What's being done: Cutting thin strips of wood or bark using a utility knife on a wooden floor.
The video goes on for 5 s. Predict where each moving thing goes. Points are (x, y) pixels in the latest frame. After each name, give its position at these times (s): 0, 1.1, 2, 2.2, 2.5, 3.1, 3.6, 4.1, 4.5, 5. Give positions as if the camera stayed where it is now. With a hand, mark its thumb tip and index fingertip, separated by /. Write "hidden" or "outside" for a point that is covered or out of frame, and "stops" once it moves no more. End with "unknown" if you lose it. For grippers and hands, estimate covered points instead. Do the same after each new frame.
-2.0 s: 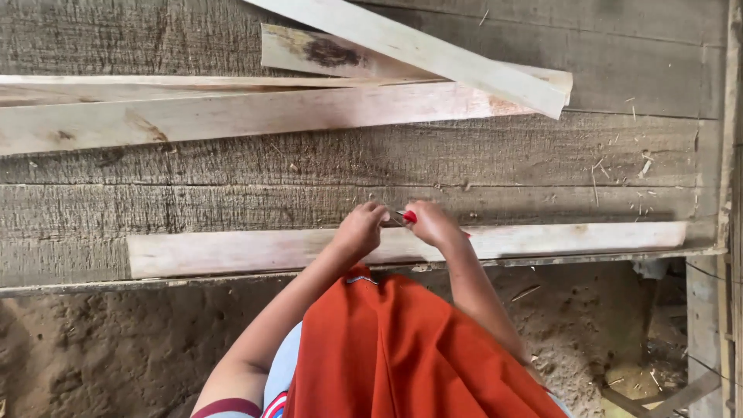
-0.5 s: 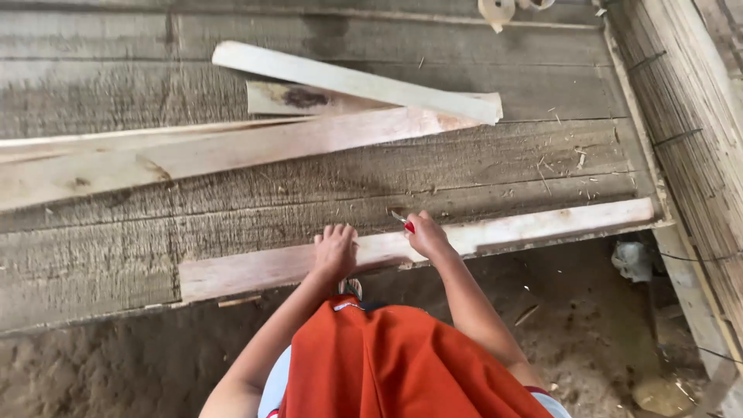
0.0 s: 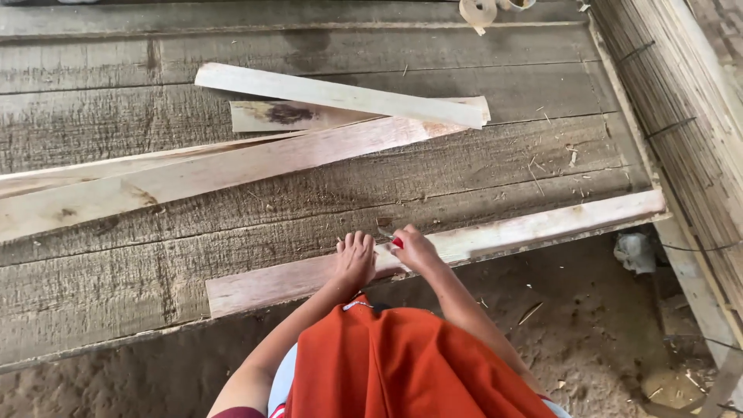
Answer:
red utility knife: (397, 242) (416, 236) (414, 246) (412, 245) (416, 234) (389, 236) (379, 213) (354, 182) (364, 168) (342, 183)
pinkish-white wood strip: (441, 248) (450, 245) (451, 246) (451, 242) (457, 240) (467, 252) stops
long pinkish wood strip with brown end: (221, 171) (221, 171) (221, 171) (221, 171) (221, 171) (221, 171) (221, 171) (221, 171) (262, 201) (211, 199)
left hand: (374, 256)/(370, 248) (365, 256)/(362, 250) (370, 264)/(376, 246) (367, 264)/(375, 242) (348, 266)/(354, 247) (352, 265)/(358, 246) (363, 269)/(356, 258) (337, 233)/(336, 226) (316, 211)/(311, 213) (264, 210)/(269, 214)
right hand: (395, 251)/(395, 244) (414, 241)/(413, 238) (410, 252)/(411, 243) (411, 248)/(410, 241) (417, 242)/(413, 233) (389, 254)/(390, 243) (377, 220)/(377, 217) (360, 186)/(348, 154) (358, 180)/(357, 175) (334, 198)/(333, 193)

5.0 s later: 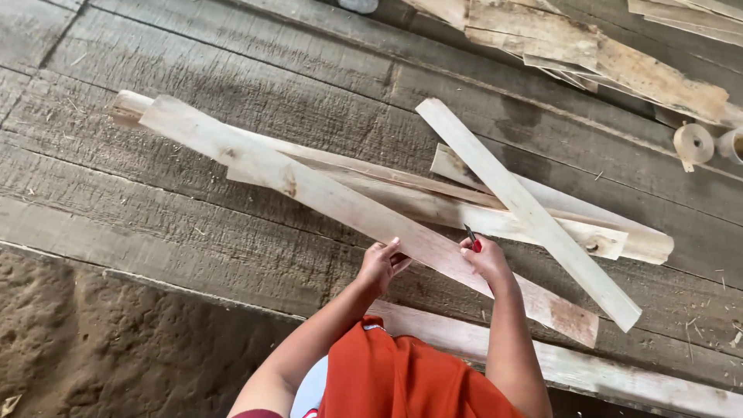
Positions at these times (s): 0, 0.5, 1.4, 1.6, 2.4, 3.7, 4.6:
red utility knife: (475, 244) (481, 236) (435, 243) (445, 242) (472, 244) (289, 238) (256, 247)
long pinkish wood strip with brown end: (360, 212) (345, 204) (298, 177) (302, 174) (316, 178) (96, 196) (48, 194)
left hand: (396, 239)/(394, 243) (375, 229)/(376, 230) (345, 204)/(339, 203) (352, 202)/(345, 202) (384, 221)/(380, 219) (212, 237)/(212, 212) (194, 245)/(195, 226)
right hand: (463, 255)/(461, 249) (463, 241)/(467, 233) (425, 249)/(434, 220) (433, 245)/(445, 217) (451, 264)/(466, 227) (286, 244)/(277, 240) (245, 260)/(243, 241)

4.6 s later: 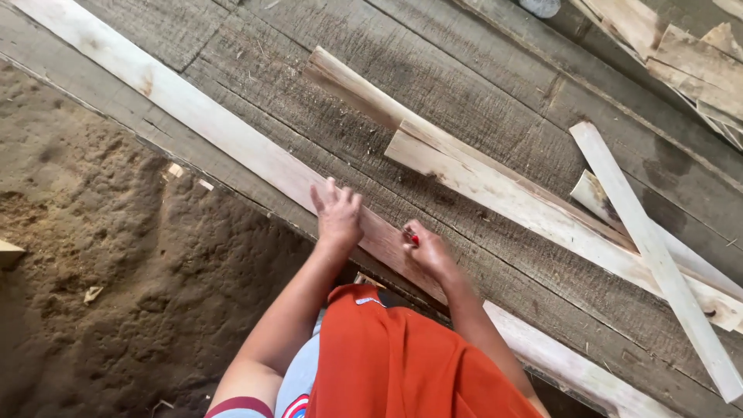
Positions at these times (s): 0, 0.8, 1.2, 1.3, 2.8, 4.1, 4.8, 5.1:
red utility knife: (414, 240) (397, 249) (383, 243) (376, 238) (370, 233) (364, 245) (498, 254) (533, 267)
long pinkish wood strip with brown end: (238, 140) (179, 146) (163, 145) (150, 140) (114, 115) (103, 104) (226, 184) (226, 184)
split wood strip with knot hole: (557, 226) (557, 226) (557, 226) (557, 226) (557, 226) (557, 226) (557, 226) (556, 250)
left hand: (350, 222)/(356, 204) (318, 219)/(313, 204) (311, 213)/(299, 189) (309, 211)/(289, 184) (297, 203)/(267, 174) (302, 212)/(279, 173) (392, 185)/(371, 174) (398, 173)/(390, 170)
right hand: (401, 251)/(402, 232) (390, 263)/(393, 247) (376, 258)/(380, 243) (369, 251)/(372, 238) (362, 250)/(368, 238) (351, 257)/(365, 236) (501, 231)/(502, 229) (548, 245)/(552, 247)

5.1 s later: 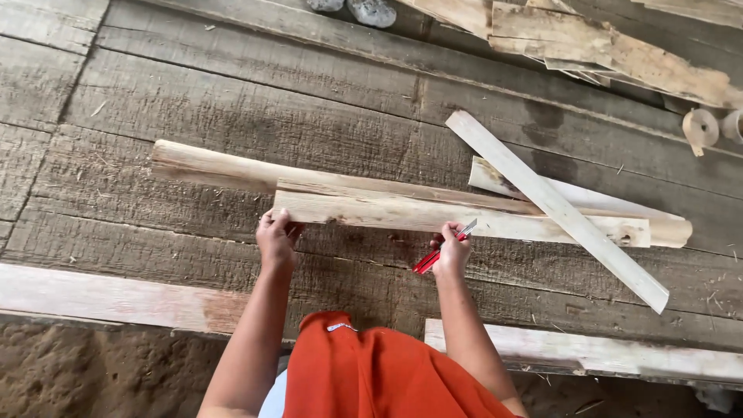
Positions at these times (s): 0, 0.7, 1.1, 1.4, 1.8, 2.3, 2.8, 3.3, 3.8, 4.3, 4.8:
red utility knife: (441, 248) (460, 240) (481, 239) (448, 208) (431, 233) (399, 213) (401, 235) (417, 232) (409, 230) (434, 212) (441, 211)
split wood strip with knot hole: (464, 219) (330, 224) (322, 230) (346, 247) (350, 231) (317, 214) (288, 211) (294, 205) (305, 232) (302, 229) (308, 245)
short pale wood strip: (557, 209) (467, 212) (468, 219) (409, 167) (387, 172) stops
left hand: (283, 208)/(277, 206) (234, 207)/(245, 209) (226, 209)/(237, 214) (248, 206)/(260, 215) (232, 199)/(250, 202) (302, 206)/(316, 214) (278, 203)/(284, 214) (287, 202)/(296, 207) (312, 234)/(309, 239) (323, 232)/(333, 241) (347, 254)/(355, 268)
right hand: (447, 224)/(451, 224) (456, 240)/(464, 221) (482, 239)/(477, 235) (451, 203)/(448, 187) (421, 240)/(424, 236) (388, 218)/(392, 223) (401, 231)/(401, 212) (411, 235)/(413, 234) (407, 236)/(405, 232) (428, 220)/(440, 196) (436, 219)/(447, 188)

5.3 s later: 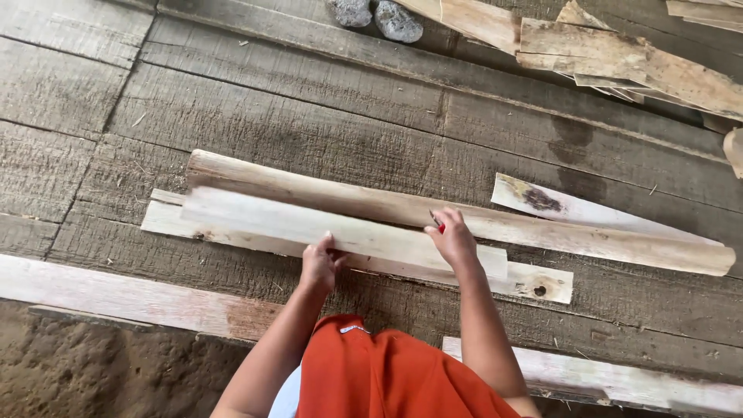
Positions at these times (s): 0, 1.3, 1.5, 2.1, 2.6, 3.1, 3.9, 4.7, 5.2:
red utility knife: (441, 228) (444, 215) (434, 226) (434, 259) (429, 260) (434, 262) (405, 254) (415, 235) (410, 260)
short pale wood strip: (346, 233) (355, 243) (355, 243) (355, 243) (355, 243) (355, 243) (355, 243) (340, 204) (367, 206)
long curved tan wood strip: (462, 219) (421, 221) (412, 224) (329, 197) (322, 186) (316, 187) (334, 182) stops
left hand: (329, 231)/(327, 238) (327, 208)/(320, 204) (320, 204)/(320, 211) (263, 187)/(274, 186) (287, 189)/(295, 190) (303, 193)/(309, 194) (367, 228)/(373, 234) (337, 211)/(333, 225) (364, 215)/(364, 224)
right hand: (428, 229)/(434, 213) (432, 226)/(439, 209) (426, 228)/(432, 207) (449, 232)/(459, 242) (445, 228)/(454, 239) (447, 231)/(457, 236) (398, 271)/(406, 231) (403, 230)/(416, 208) (410, 230)/(415, 225)

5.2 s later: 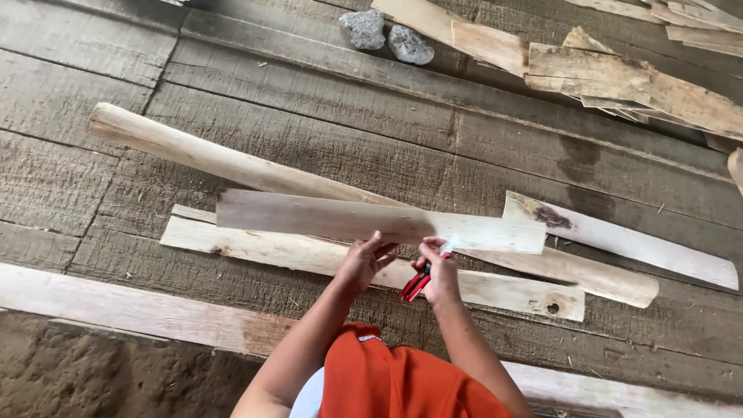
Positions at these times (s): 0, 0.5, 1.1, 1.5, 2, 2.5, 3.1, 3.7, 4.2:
red utility knife: (423, 275) (442, 272) (404, 274) (427, 264) (410, 280) (421, 254) (430, 245) (422, 251) (413, 243)
split wood strip with knot hole: (377, 271) (377, 271) (377, 271) (377, 271) (377, 271) (378, 257) (336, 227) (325, 237) (320, 254)
short pale wood strip: (381, 223) (413, 224) (406, 218) (407, 221) (410, 227) stops
left hand: (377, 231)/(376, 240) (361, 225)/(364, 230) (342, 222)/(343, 224) (334, 221)/(340, 221) (349, 225)/(346, 225) (384, 273)/(380, 288) (350, 237)/(359, 237) (347, 248)/(351, 240) (331, 256)/(335, 253)
right hand: (422, 246)/(427, 241) (451, 243)/(457, 239) (395, 291)/(400, 253) (408, 262)/(412, 248) (403, 291)/(401, 253) (420, 276)/(417, 235) (420, 246)/(421, 249) (412, 258)/(410, 254) (405, 250)/(407, 233)

